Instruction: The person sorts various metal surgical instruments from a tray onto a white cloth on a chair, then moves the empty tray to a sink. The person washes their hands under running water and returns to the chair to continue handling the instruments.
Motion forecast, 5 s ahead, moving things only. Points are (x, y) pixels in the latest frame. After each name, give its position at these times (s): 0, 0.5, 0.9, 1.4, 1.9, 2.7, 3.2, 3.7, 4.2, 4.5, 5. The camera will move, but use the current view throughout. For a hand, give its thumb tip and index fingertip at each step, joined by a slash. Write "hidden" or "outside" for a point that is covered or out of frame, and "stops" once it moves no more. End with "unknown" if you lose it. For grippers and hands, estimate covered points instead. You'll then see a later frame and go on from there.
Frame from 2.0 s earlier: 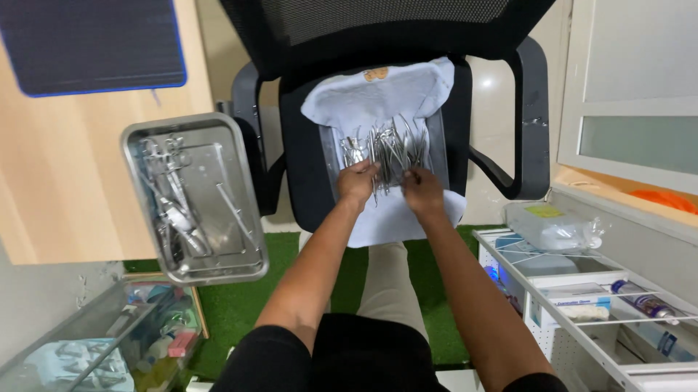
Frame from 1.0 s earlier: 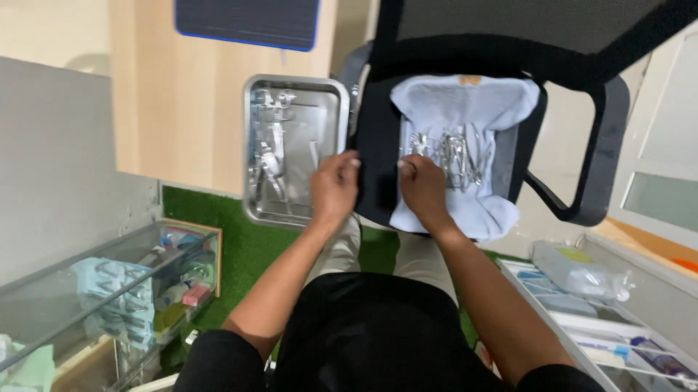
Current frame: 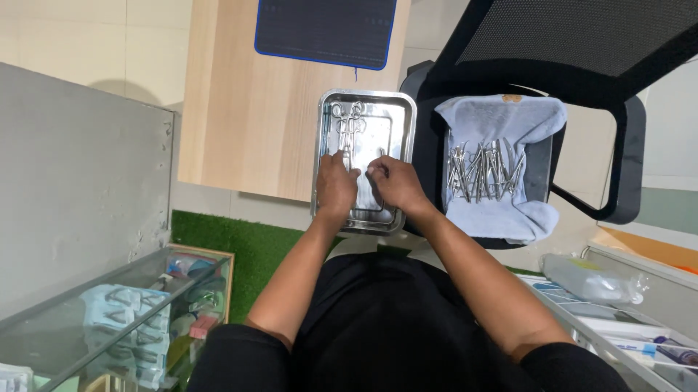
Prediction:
thick-handled steel dental elevator: (358, 164) (364, 158) (406, 156) (406, 172) (443, 203) (470, 167) (470, 167) hidden hidden hidden hidden
bunch of ring-handled steel forceps and scissors: (347, 128) (347, 128) (347, 128) (347, 128) (347, 128) (347, 128) (347, 128) (347, 128) (351, 128) (349, 130) (377, 160)
left hand: (356, 172)/(340, 153) (375, 167)/(363, 152) (389, 186)/(387, 161) (368, 173)/(368, 147) (431, 191)/(435, 175) (354, 175)/(349, 170) (345, 174)/(335, 162) (352, 147)/(344, 132) (346, 144)/(343, 142) (347, 142)/(342, 133) (369, 179)/(372, 164)
right hand: (371, 170)/(372, 167) (375, 169)/(374, 161) (420, 148)/(414, 150) (425, 184)/(421, 178) (454, 215)/(450, 208) (459, 199)/(464, 203) (480, 186)/(480, 190) (388, 174)/(393, 181) (405, 177)/(409, 187) (402, 174)/(407, 183) (383, 149)/(381, 129)

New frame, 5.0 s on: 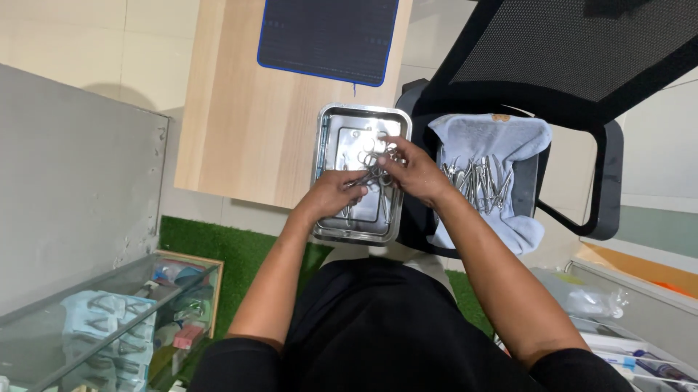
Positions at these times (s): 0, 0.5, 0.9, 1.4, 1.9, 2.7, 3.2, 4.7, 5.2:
bunch of ring-handled steel forceps and scissors: (373, 172) (385, 184) (382, 164) (367, 170) (370, 170) (377, 168) (402, 158) (485, 197) (480, 188)
left hand: (365, 190)/(367, 176) (370, 199)/(378, 187) (377, 167)/(387, 153) (364, 161)/(377, 151) (363, 157)/(370, 146) (372, 170)/(385, 161) (362, 174)/(373, 170) (478, 200)/(477, 195) (468, 188)/(464, 175)
right hand: (379, 162)/(377, 142) (399, 164)/(396, 159) (413, 161)/(415, 157) (397, 178)/(390, 185) (408, 178)/(399, 180) (400, 176)/(395, 177) (415, 158)/(406, 161) (494, 214)/(494, 211) (494, 197)/(495, 189)

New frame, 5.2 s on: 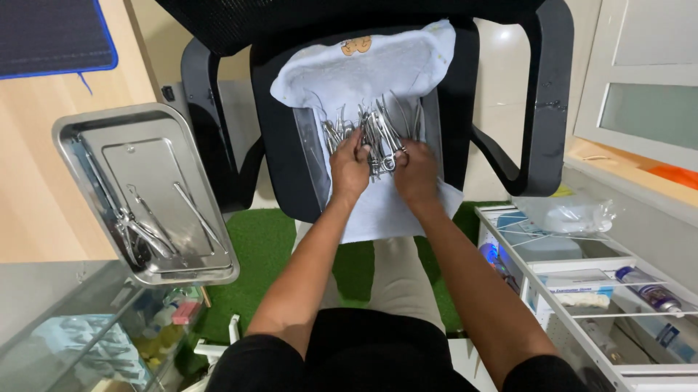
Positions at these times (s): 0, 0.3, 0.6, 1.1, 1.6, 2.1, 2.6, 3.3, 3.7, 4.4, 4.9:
bunch of ring-handled steel forceps and scissors: (381, 145) (375, 146) (358, 164) (358, 164) (358, 164) (358, 164) (358, 164) (358, 164) hidden hidden hidden
small steel pliers: (140, 235) (140, 235) (140, 235) (140, 235) (149, 222) (92, 246) (61, 270) (211, 215) (364, 149) (366, 148) hidden
straight steel rod handle: (196, 212) (196, 212) (196, 212) (196, 212) (176, 210) (154, 234) (79, 264) (221, 223) (376, 155) hidden hidden
left hand: (368, 146)/(361, 128) (355, 160)/(356, 145) (313, 210)/(314, 194) (157, 237)/(112, 228) (163, 234)/(135, 218) (51, 239)/(85, 206) (34, 285)/(59, 241) (206, 220)/(213, 204) (359, 155)/(366, 146) (338, 168)/(339, 153) (110, 227)/(85, 216)
right hand: (402, 153)/(402, 141) (398, 165)/(397, 148) (382, 178)/(379, 166) (183, 236)/(183, 224) (195, 224)/(190, 204) (163, 239)/(153, 234) (87, 279)/(82, 260) (219, 225)/(219, 211) (377, 174)/(377, 161) (395, 156)/(397, 149) (201, 224)/(189, 216)

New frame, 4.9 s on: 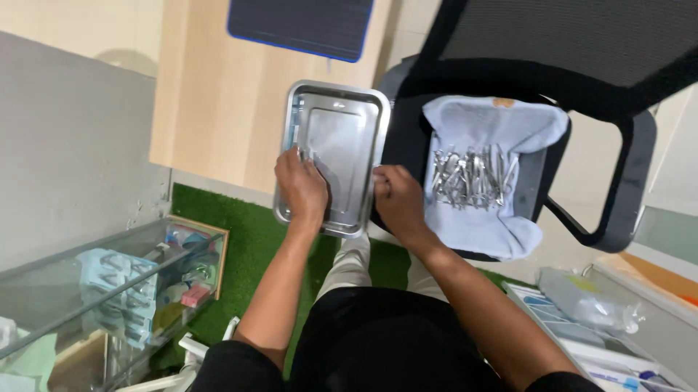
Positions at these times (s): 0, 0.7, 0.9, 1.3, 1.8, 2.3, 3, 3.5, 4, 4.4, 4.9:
thin steel dental probe: (318, 174) (321, 161) (328, 159) (338, 158) (367, 156) (482, 191) hidden hidden hidden hidden hidden
slim blue-handled instrument: (294, 134) (294, 134) (291, 130) (297, 128) (361, 149) (473, 180) (454, 154) (454, 156) (454, 163) stops
left hand: (308, 161)/(298, 147) (292, 153)/(291, 145) (298, 155)/(298, 150) (301, 156)/(297, 142) (362, 177)/(364, 163) (470, 208)/(470, 198) (455, 191)/(456, 161) (470, 196)/(469, 167) (470, 198)/(468, 170) (462, 203)/(466, 175) (465, 202)/(465, 176)
right hand: (381, 178)/(376, 170) (312, 181)/(327, 183) (324, 180)/(331, 182) (334, 180)/(335, 183) (367, 176)/(369, 172) (477, 206)/(480, 208) (481, 193)/(490, 169) (482, 191)/(493, 168) (488, 190)/(496, 163) (483, 206)/(476, 181) (476, 202)/(482, 187)

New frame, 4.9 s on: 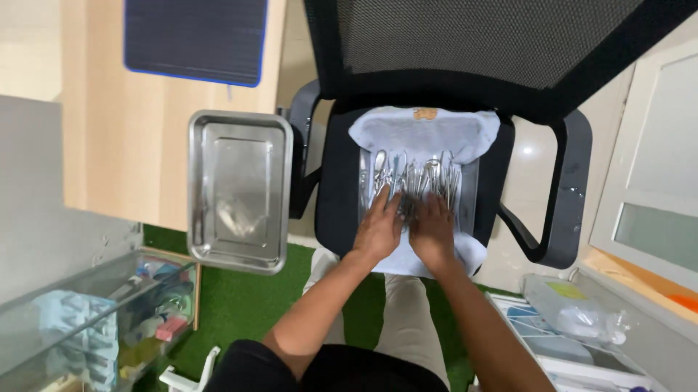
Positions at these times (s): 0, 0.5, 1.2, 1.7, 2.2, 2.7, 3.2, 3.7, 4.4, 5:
rectangular stainless steel tray: (240, 191) (240, 191) (245, 211) outside outside outside outside outside outside outside
left hand: (397, 220)/(394, 193) (222, 239)/(212, 228) (188, 204)/(188, 191) (279, 360)/(288, 333) outside outside outside outside outside outside
right hand: (414, 218)/(419, 201) (313, 210)/(316, 198) (296, 227)/(305, 213) outside outside outside outside outside outside outside

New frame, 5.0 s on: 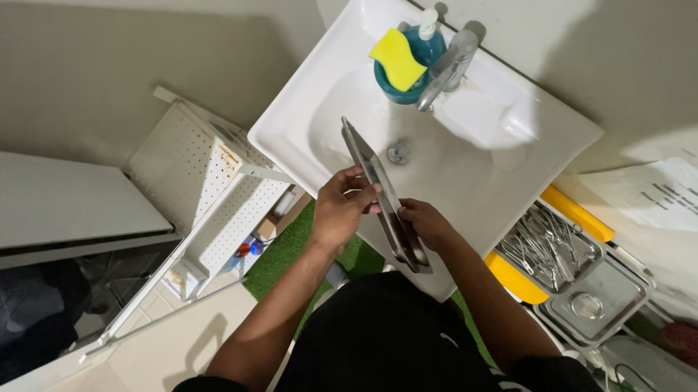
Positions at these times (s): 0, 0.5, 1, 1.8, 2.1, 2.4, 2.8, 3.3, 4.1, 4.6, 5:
rectangular stainless steel tray: (385, 198) (384, 196) (370, 192) (363, 193) (373, 207) (371, 210) (368, 204) (371, 203) (383, 211) stops
left hand: (376, 186)/(366, 171) (360, 189)/(356, 173) (328, 198)/(318, 193) (327, 208)/(317, 200) (334, 216)/(326, 207) (332, 216)/(323, 207) (332, 217)/(323, 211) (336, 218)/(327, 211) (370, 214)/(351, 211) (361, 214)/(348, 211) (356, 221)/(344, 211)
right hand: (400, 210)/(391, 206) (407, 205)/(400, 199) (416, 201)/(420, 197) (417, 191)/(411, 182) (416, 196)/(415, 191) (416, 201)/(412, 194) (414, 198)/(409, 192) (415, 193)/(408, 196) (405, 198)/(403, 197) (415, 197)/(412, 198) (419, 193)/(420, 190)

